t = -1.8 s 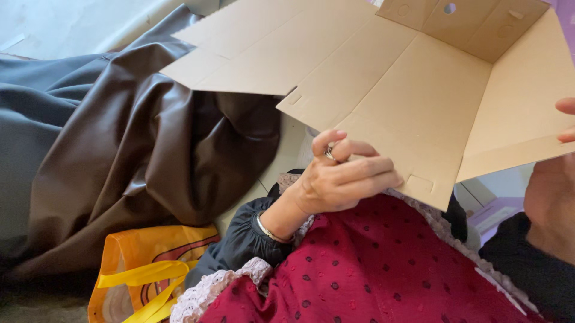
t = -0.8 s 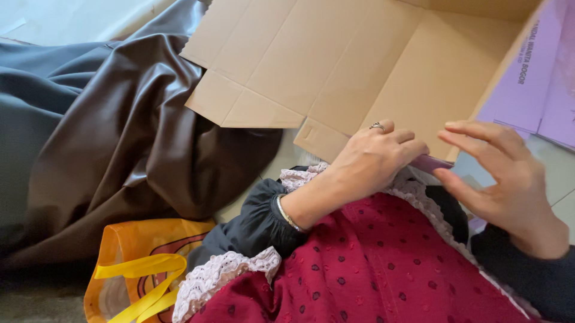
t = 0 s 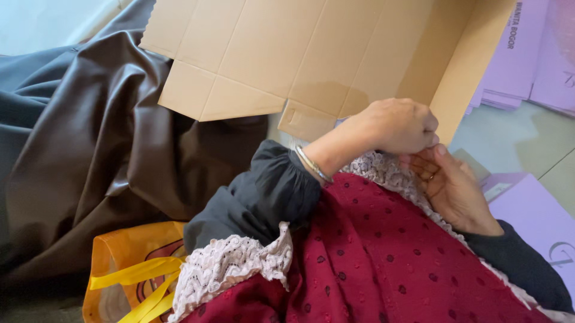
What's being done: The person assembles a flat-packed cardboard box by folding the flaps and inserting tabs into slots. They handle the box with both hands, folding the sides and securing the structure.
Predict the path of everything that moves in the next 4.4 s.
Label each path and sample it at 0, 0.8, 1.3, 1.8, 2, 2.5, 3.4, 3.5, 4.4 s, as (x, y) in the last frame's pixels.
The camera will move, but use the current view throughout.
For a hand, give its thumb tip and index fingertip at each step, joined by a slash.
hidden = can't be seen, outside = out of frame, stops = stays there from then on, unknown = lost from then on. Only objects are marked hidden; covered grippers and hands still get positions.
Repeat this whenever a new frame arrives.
purple cardboard shoe box: (341, 52) (337, 58) (340, 48) (348, 16) (351, 9) (348, 9) (351, 8) (350, 11) (353, 1)
left hand: (429, 139)/(419, 140) (439, 134)/(424, 125) (440, 116)/(429, 118) (444, 80)/(443, 89) (439, 78)/(441, 90) (447, 72)/(450, 76) (470, 72)/(444, 83) (471, 72)/(444, 85) (463, 73)/(442, 86)
right hand: (441, 147)/(415, 149) (434, 157)/(426, 155) (436, 154)/(426, 153) (438, 140)/(435, 135) (437, 135)/(434, 123) (461, 115)/(447, 114) (458, 113)/(454, 118) (459, 114)/(453, 119) (454, 113)/(450, 118)

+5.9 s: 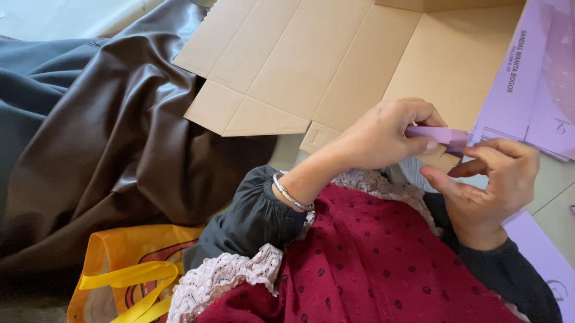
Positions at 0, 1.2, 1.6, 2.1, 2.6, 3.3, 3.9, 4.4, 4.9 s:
purple cardboard shoe box: (373, 65) (368, 70) (373, 71) (375, 70) (374, 72) (375, 74) (377, 75) (362, 70) (350, 72)
left hand: (431, 145)/(439, 133) (441, 136)/(445, 135) (439, 146)/(445, 145) (447, 134)/(455, 136) (456, 135)/(454, 137) (450, 142)/(447, 145) (437, 157)/(437, 145) (426, 161)/(426, 154) (425, 168)/(422, 166)
right hand: (421, 167)/(471, 151) (427, 176)/(450, 162) (437, 175)/(459, 165) (453, 163)/(465, 161) (462, 169)/(470, 165) (457, 167)/(472, 163) (452, 170)/(465, 154) (437, 167)/(444, 161) (433, 178)/(440, 173)

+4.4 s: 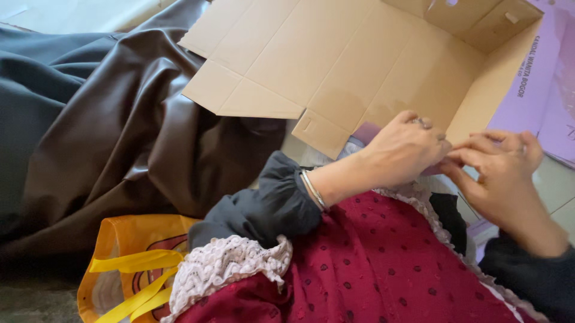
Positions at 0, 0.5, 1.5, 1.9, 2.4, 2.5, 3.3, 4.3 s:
purple cardboard shoe box: (373, 70) (360, 72) (370, 72) (363, 67) (353, 76) (362, 78) (378, 73) (395, 87)
left hand: (433, 161)/(433, 154) (431, 168)/(429, 166) (317, 144)/(325, 120) (342, 138)/(337, 123) (372, 130)/(373, 115) (388, 130)/(403, 119) (320, 133)/(307, 128) (377, 111)/(349, 83)
right hand: (443, 167)/(451, 162) (439, 179)/(446, 175) (451, 171)/(457, 145) (437, 165)/(445, 163) (416, 180)/(412, 175) (420, 177)/(420, 172) (426, 171)/(428, 165) (468, 200)/(472, 192)

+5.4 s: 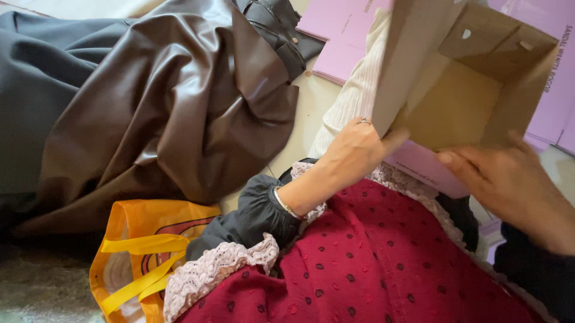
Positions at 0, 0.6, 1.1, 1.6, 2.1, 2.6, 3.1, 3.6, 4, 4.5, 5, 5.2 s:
purple cardboard shoe box: (454, 94) (447, 95) (438, 98) (423, 102) (425, 108) (411, 116) (415, 125) (407, 179) (429, 167) (425, 168) (418, 157) (421, 150)
left hand: (387, 145)/(402, 132) (369, 141)/(385, 125) (375, 155)/(391, 140) (372, 155)/(384, 145) (367, 163)/(378, 155) (362, 164)/(372, 158) (362, 166)/(378, 160) (374, 181)/(385, 166) (382, 190)/(400, 185) (379, 208)/(372, 123) (375, 165)/(377, 145) (373, 162)/(376, 143)
right hand: (445, 160)/(448, 157) (406, 131)/(394, 139) (402, 139)/(393, 135) (394, 146)/(389, 141) (394, 142)/(393, 136) (394, 143)/(390, 146) (396, 151)/(393, 156) (401, 172)/(397, 169) (428, 187)/(422, 172) (407, 219)/(403, 201) (375, 212)/(373, 197) (379, 211)/(374, 196)

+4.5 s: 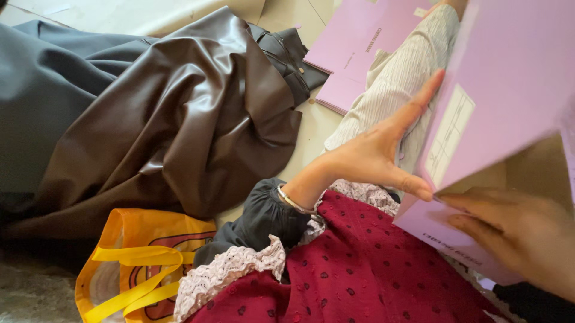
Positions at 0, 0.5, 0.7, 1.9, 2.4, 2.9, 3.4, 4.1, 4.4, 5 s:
purple cardboard shoe box: (494, 144) (477, 134) (482, 124) (514, 123) (525, 126) (522, 133) (504, 158) (501, 155) (501, 151) (496, 159)
left hand: (429, 196)/(425, 75) (413, 147)/(417, 121) (412, 141)/(416, 118) (485, 172)/(511, 155) (499, 163)/(497, 162) (489, 187)/(495, 186) (475, 238)/(480, 241) (462, 225)/(455, 225) (470, 229)/(460, 227) (477, 224)/(474, 220)
right hand: (455, 220)/(447, 198) (412, 209)/(408, 190) (417, 208)/(409, 189) (516, 185)/(507, 160) (530, 208)/(563, 175) (506, 226)/(535, 217) (469, 255)/(499, 254) (462, 251)/(489, 257) (463, 254)/(493, 264) (455, 248)/(486, 257)

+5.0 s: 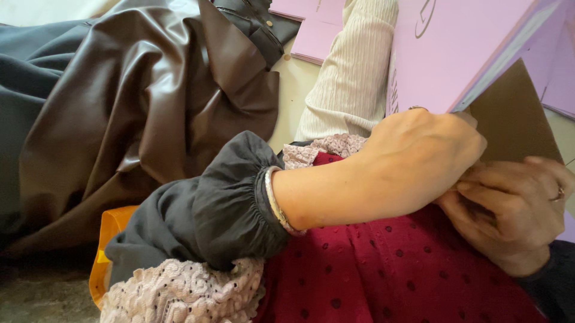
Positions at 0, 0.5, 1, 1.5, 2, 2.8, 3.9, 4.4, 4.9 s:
purple cardboard shoe box: (472, 94) (465, 92) (467, 93) (455, 95) (446, 86) (436, 84) (442, 74) (442, 61) (441, 54)
left hand: (456, 162)/(453, 159) (448, 161)/(449, 157) (443, 162)/(443, 150) (439, 174)/(441, 171) (435, 160)/(440, 149) (441, 153)/(447, 140) (441, 149)/(448, 138) (484, 134)/(477, 130) (471, 124)/(474, 112)
right hand: (440, 187)/(467, 191) (437, 189)/(461, 191) (438, 188)/(462, 190) (429, 182)/(455, 186) (424, 176)/(444, 186) (419, 170)/(434, 178) (421, 173)/(434, 182) (429, 157)/(441, 156) (439, 160)/(458, 172)

